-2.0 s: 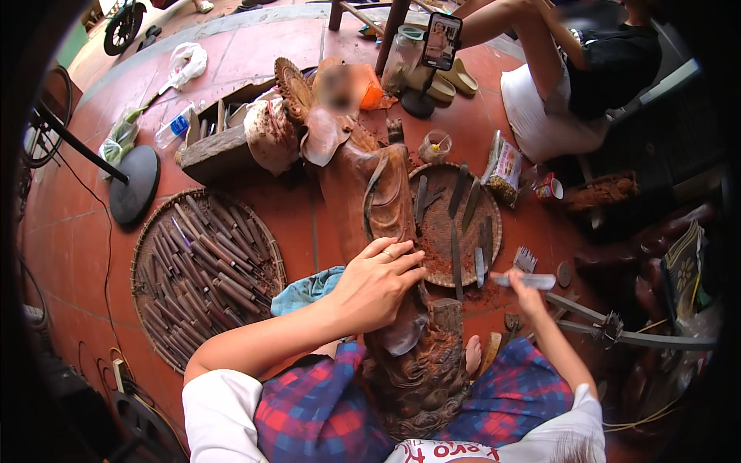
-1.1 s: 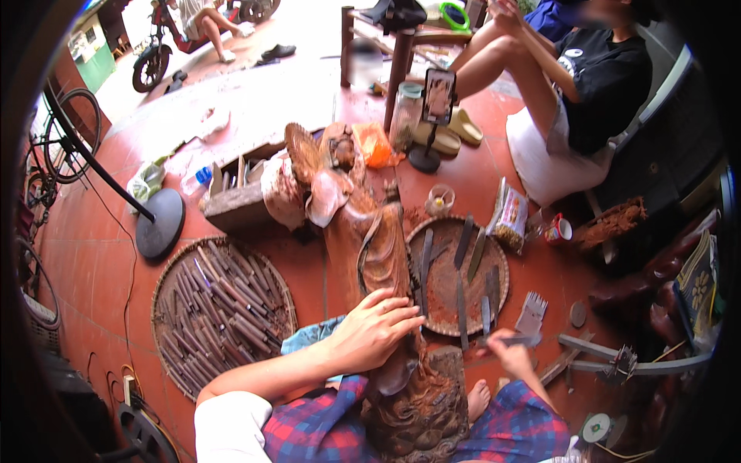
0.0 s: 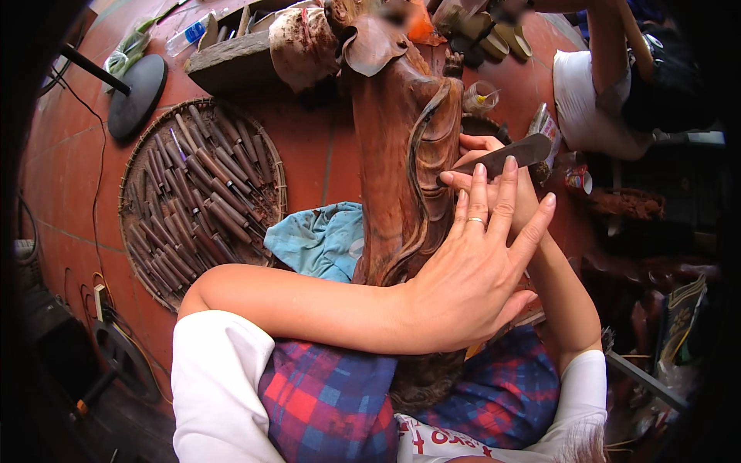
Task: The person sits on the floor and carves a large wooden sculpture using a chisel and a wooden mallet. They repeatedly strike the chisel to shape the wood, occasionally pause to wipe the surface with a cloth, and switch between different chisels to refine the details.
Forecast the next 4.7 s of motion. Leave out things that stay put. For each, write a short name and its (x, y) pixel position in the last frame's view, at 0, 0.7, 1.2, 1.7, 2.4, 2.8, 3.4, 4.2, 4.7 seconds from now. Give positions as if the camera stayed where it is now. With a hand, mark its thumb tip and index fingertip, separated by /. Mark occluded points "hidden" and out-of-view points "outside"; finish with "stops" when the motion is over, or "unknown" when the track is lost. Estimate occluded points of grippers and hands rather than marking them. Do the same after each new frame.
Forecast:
flat dark metal scraper blade: (501, 159) (496, 149) (495, 161) (504, 160) (520, 189) (492, 187) (495, 175) stops
left hand: (523, 283)/(544, 188) (526, 275)/(537, 179) (519, 280)/(533, 183) (517, 279)/(536, 183) (525, 304)/(571, 217) (503, 291)/(548, 216) (501, 273)/(539, 211) (492, 280)/(521, 210) (495, 281)/(526, 211)
right hand: (460, 163)/(465, 139) (463, 162)/(460, 155) (443, 174)/(456, 156) (443, 179)/(455, 159) (467, 164)/(474, 158) (445, 184)/(446, 176) (449, 176)/(446, 153) (446, 179)/(450, 174) (445, 178)/(448, 144)

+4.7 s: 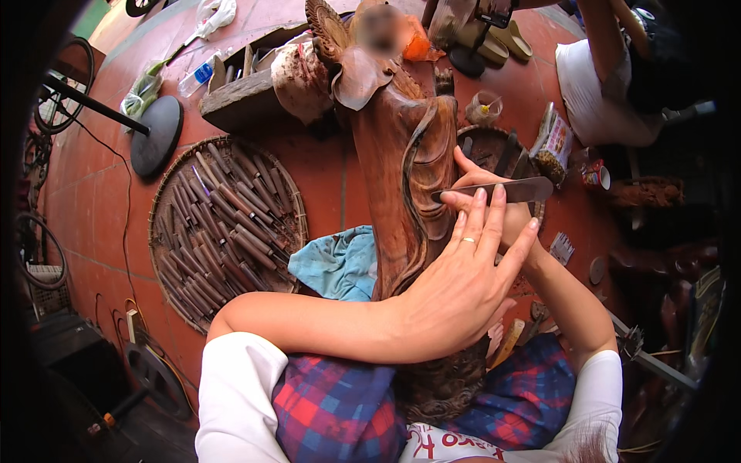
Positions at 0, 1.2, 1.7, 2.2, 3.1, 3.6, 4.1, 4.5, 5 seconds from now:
flat dark metal scraper blade: (496, 192) (485, 211) (485, 216) (493, 218) (493, 220) (495, 209) (496, 200) (489, 212) (479, 226)
left hand: (502, 293)/(526, 221) (526, 248)/(543, 173) (524, 261)/(527, 211) (525, 258)/(523, 209) (352, 204)/(346, 219) (384, 253)/(378, 251) stops
right hand: (448, 196)/(447, 162) (452, 196)/(460, 172) (458, 192)/(462, 167) (461, 186)/(460, 163) (465, 195)/(467, 189) (462, 186)/(462, 181) (454, 187)/(456, 186) (455, 184)/(457, 184) (449, 194)/(453, 196)

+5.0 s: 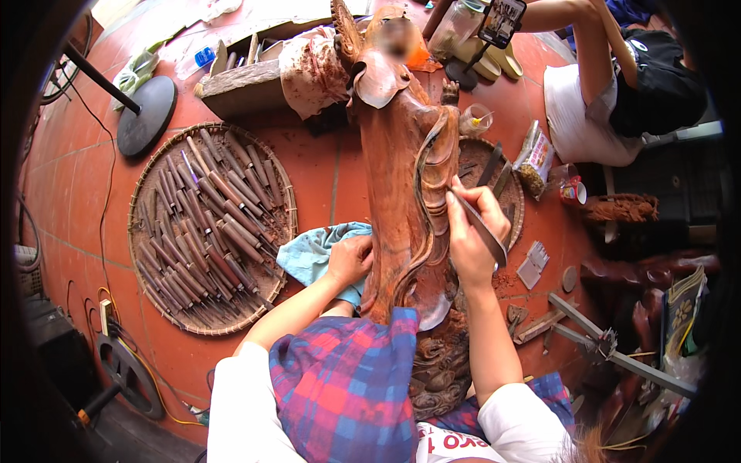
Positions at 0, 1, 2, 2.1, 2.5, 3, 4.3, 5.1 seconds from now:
flat dark metal scraper blade: (478, 226) (500, 225) (545, 196) (526, 193) (514, 145) (480, 147) (455, 156) (448, 153)
left hand: (376, 249)/(370, 248) (372, 252)/(367, 249) (369, 257)/(359, 251) (363, 250)/(356, 247) (412, 162)/(407, 141) (449, 182)/(457, 130) (431, 166)/(446, 131) (425, 173)/(441, 132)
right hand: (453, 195)/(456, 197) (460, 206)/(468, 195) (532, 204)/(509, 194) (520, 194)/(497, 190) (516, 137)/(493, 145) (513, 105)/(491, 101) (490, 110)/(466, 133) (485, 103)/(465, 133)

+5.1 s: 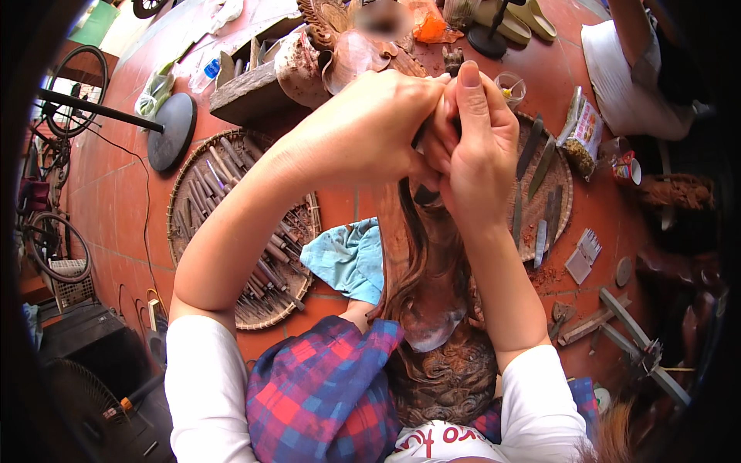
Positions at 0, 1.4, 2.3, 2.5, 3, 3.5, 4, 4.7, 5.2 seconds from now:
flat dark metal scraper blade: (441, 145) (443, 130) (450, 129) (446, 156) (447, 150) (449, 138) (456, 141) (456, 157) (452, 157)
left hand: (422, 170)/(436, 117) (428, 158)/(431, 120) (421, 168)/(447, 108) (412, 162)/(445, 120) (420, 169)/(440, 126) (420, 167)/(450, 125) (422, 160)/(459, 117) (419, 166)/(457, 124) (421, 170)/(455, 127)
right hand: (475, 71)/(454, 117) (484, 68)/(448, 107) (447, 146)/(436, 144) (447, 158)/(431, 143) (447, 156)/(435, 149) (441, 160)/(431, 140) (450, 154)/(447, 142) (440, 160)/(440, 152) (437, 166)/(439, 156)

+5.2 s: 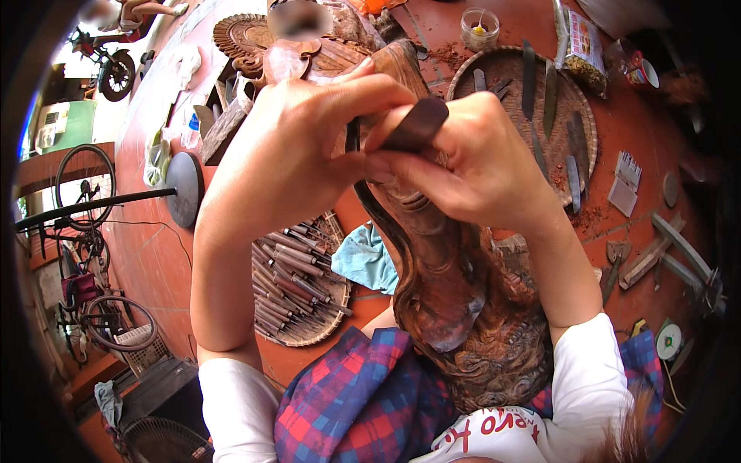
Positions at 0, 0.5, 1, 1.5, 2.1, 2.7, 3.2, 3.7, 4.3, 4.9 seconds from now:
flat dark metal scraper blade: (404, 135) (419, 127) (416, 120) (409, 122) (403, 114) (388, 125) (393, 128) (383, 125) (381, 132) (381, 133)
left hand: (378, 162)/(397, 98) (392, 166)/(398, 103) (399, 155)/(392, 129) (407, 150)/(384, 128) (384, 138)/(381, 68) (396, 154)/(383, 84) (389, 157)/(381, 82) (389, 156)/(379, 79) (384, 157)/(379, 79) (384, 152)/(382, 85)
right hand: (384, 155)/(384, 141) (396, 146)/(395, 140) outside/(397, 67) (444, 27)/(388, 84) (403, 1)/(385, 55) (376, 19)/(368, 77) (381, 24)/(378, 88) (374, 22)/(365, 80) (357, 33)/(352, 88) (357, 36)/(351, 92)

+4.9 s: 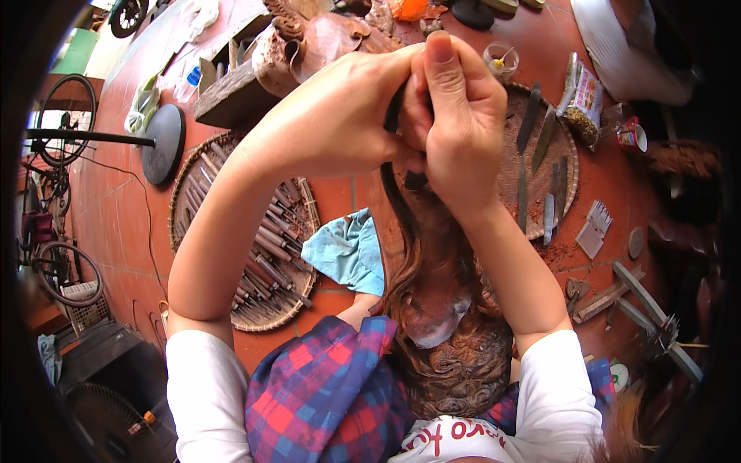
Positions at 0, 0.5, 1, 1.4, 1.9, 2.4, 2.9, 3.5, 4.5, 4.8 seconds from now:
flat dark metal scraper blade: (425, 127) (471, 103) (457, 63) (406, 97) (402, 102) (393, 109) (395, 117) (393, 109) (413, 133) (452, 92)
left hand: (412, 146)/(429, 87) (492, 112)/(470, 149) (437, 149)/(424, 132) (426, 166)/(411, 101) (424, 168)/(401, 94) (408, 160)/(400, 117) (410, 155)/(396, 127) (406, 151)/(394, 112) (406, 152)/(411, 89) (432, 145)/(422, 140)
right hand: (449, 40)/(418, 83) (469, 28)/outside (467, 22)/(425, 60) (392, 15)/(371, 76) (384, 28)/(374, 91) (369, 40)/(359, 95) (375, 42)/(367, 101) (383, 37)/(367, 92) (429, 55)/(397, 104) outside

